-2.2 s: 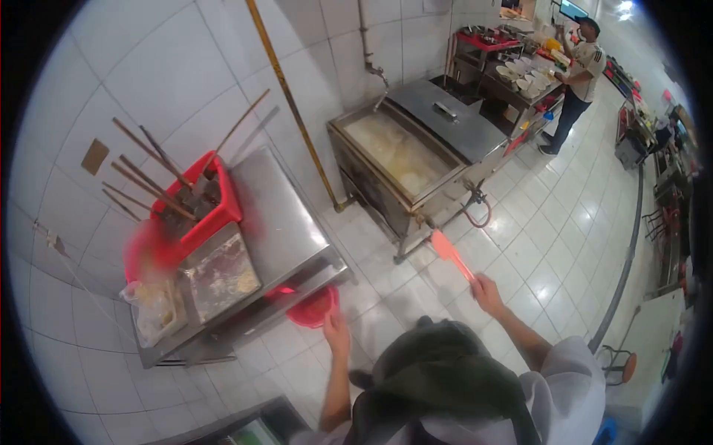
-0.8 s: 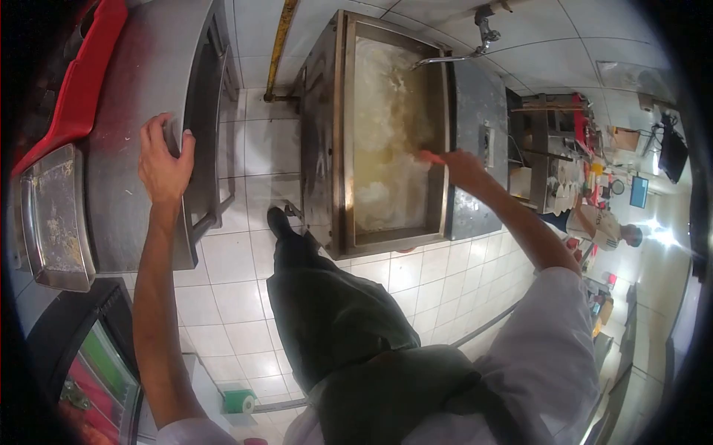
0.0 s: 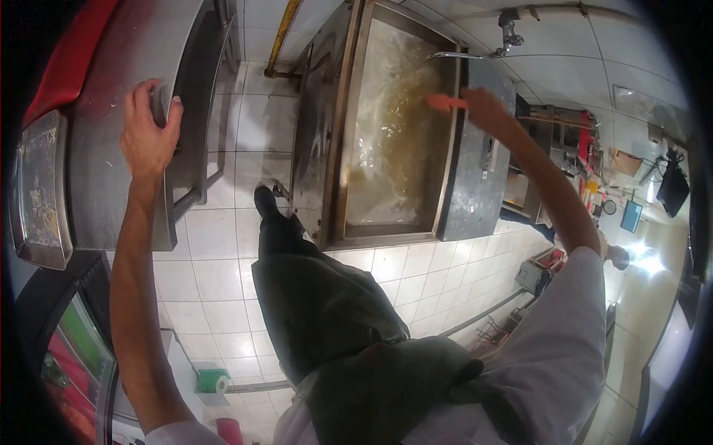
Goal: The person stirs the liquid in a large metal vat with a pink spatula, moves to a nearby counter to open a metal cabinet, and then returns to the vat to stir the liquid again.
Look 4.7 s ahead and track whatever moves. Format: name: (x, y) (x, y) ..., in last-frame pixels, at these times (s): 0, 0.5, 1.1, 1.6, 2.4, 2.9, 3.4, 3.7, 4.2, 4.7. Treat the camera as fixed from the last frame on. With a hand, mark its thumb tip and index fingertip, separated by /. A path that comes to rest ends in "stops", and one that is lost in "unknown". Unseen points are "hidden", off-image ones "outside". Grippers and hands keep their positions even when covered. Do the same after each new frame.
pink spatula: (452, 102) (449, 137) (442, 159) (455, 97) (438, 177) (447, 109) (445, 122) (445, 118) (449, 110) (442, 188)
right hand: (471, 104)/(468, 99) (471, 148)/(465, 139) (463, 161)/(459, 155) (479, 106)/(472, 98) (458, 182)/(454, 177) (469, 117)/(463, 111) (467, 123)/(461, 117) (467, 118)/(461, 111) (472, 119)/(469, 115) (469, 207)/(472, 216)

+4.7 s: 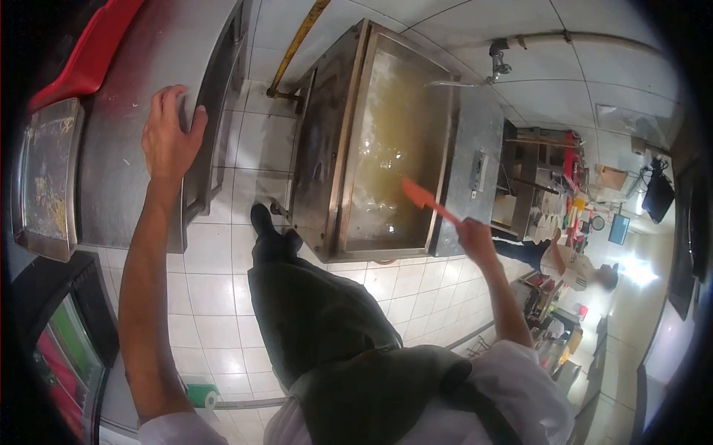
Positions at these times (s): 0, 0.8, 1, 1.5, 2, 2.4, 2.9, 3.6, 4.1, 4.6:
pink spatula: (435, 206) (450, 117) (447, 122) (444, 133) (446, 102) (445, 146) (447, 125) (448, 102) (447, 115) (438, 143)
right hand: (460, 223)/(463, 231) (468, 122)/(467, 114) (463, 123)/(463, 118) (465, 132)/(462, 126) (465, 106)/(459, 98) (465, 150)/(462, 143) (469, 131)/(463, 122) (467, 106)/(463, 98) (465, 115)/(463, 106) (456, 141)/(458, 136)

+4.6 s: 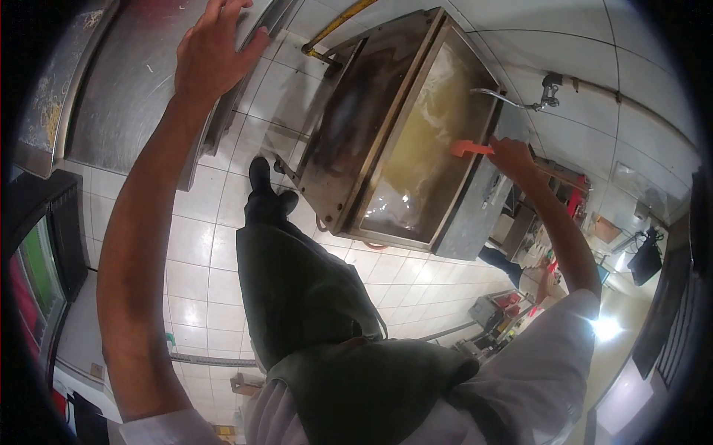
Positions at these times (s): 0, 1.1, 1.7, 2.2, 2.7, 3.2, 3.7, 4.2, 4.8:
pink spatula: (476, 148) (494, 120) (487, 129) (493, 107) (490, 106) (490, 112) (489, 121) (467, 174) (463, 178)
right hand: (493, 152)/(497, 148) (514, 129)/(516, 130) (507, 140)/(511, 141) (512, 118)/(513, 119) (508, 117)/(511, 119) (509, 123)/(512, 125) (505, 127)/(512, 128) (484, 178)/(492, 181) (485, 189)/(490, 190)

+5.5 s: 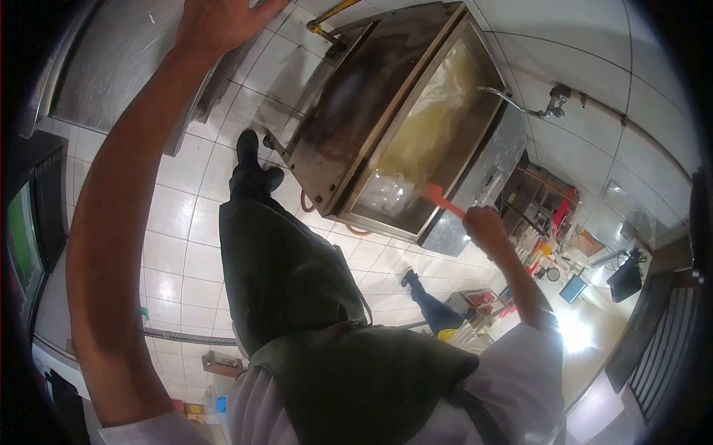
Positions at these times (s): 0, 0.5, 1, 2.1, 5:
pink spatula: (448, 205) (483, 151) (441, 198) (493, 113) hidden
right hand: (465, 219)/(473, 222) (498, 170)/(503, 175) (455, 208)/(463, 212) (506, 123)/(513, 128) unknown

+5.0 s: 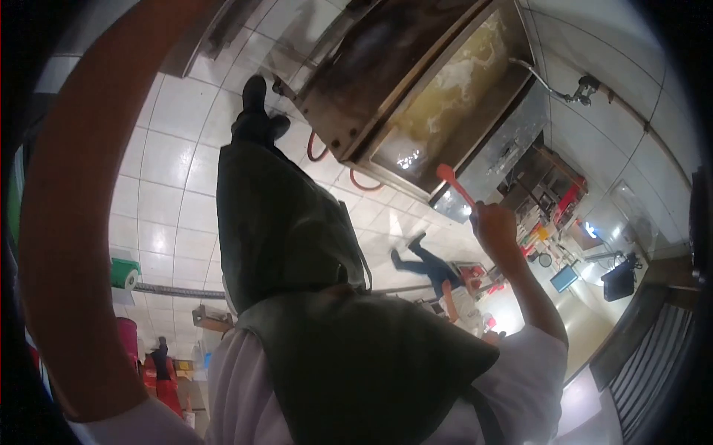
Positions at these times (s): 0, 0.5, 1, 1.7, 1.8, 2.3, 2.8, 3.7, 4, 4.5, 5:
pink spatula: hidden hidden hidden (465, 182) (475, 170) (457, 169) (454, 178) (443, 197) (447, 197) (443, 195) (437, 189)

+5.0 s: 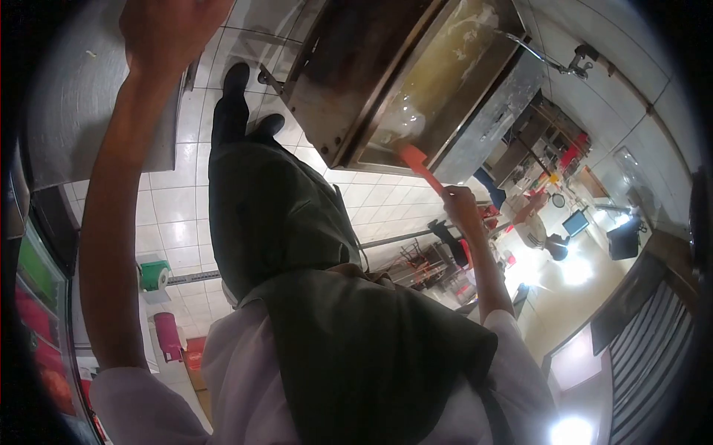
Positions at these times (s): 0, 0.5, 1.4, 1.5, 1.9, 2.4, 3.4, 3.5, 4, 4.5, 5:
pink spatula: (426, 172) (421, 172) (416, 171) (408, 170) (407, 191) (326, 203) (126, 83) (127, 86) (152, 130) (389, 233) (478, 131)
left hand: outside outside outside outside outside (121, 143)/(121, 127) (126, 151)/(122, 142) (128, 152)/(125, 143) (139, 162)/(135, 152) (197, 76)/(175, 49) (205, 60)/(186, 30)
right hand: (443, 190)/(442, 194) (442, 190)/(443, 194) (441, 191)/(440, 194) (434, 192)/(432, 196) (429, 224)/(421, 229) (337, 237)/(328, 235) (140, 110)/(138, 99) (143, 107)/(141, 97) (167, 158)/(162, 157) (370, 254)/(365, 245) (482, 159)/(483, 147)

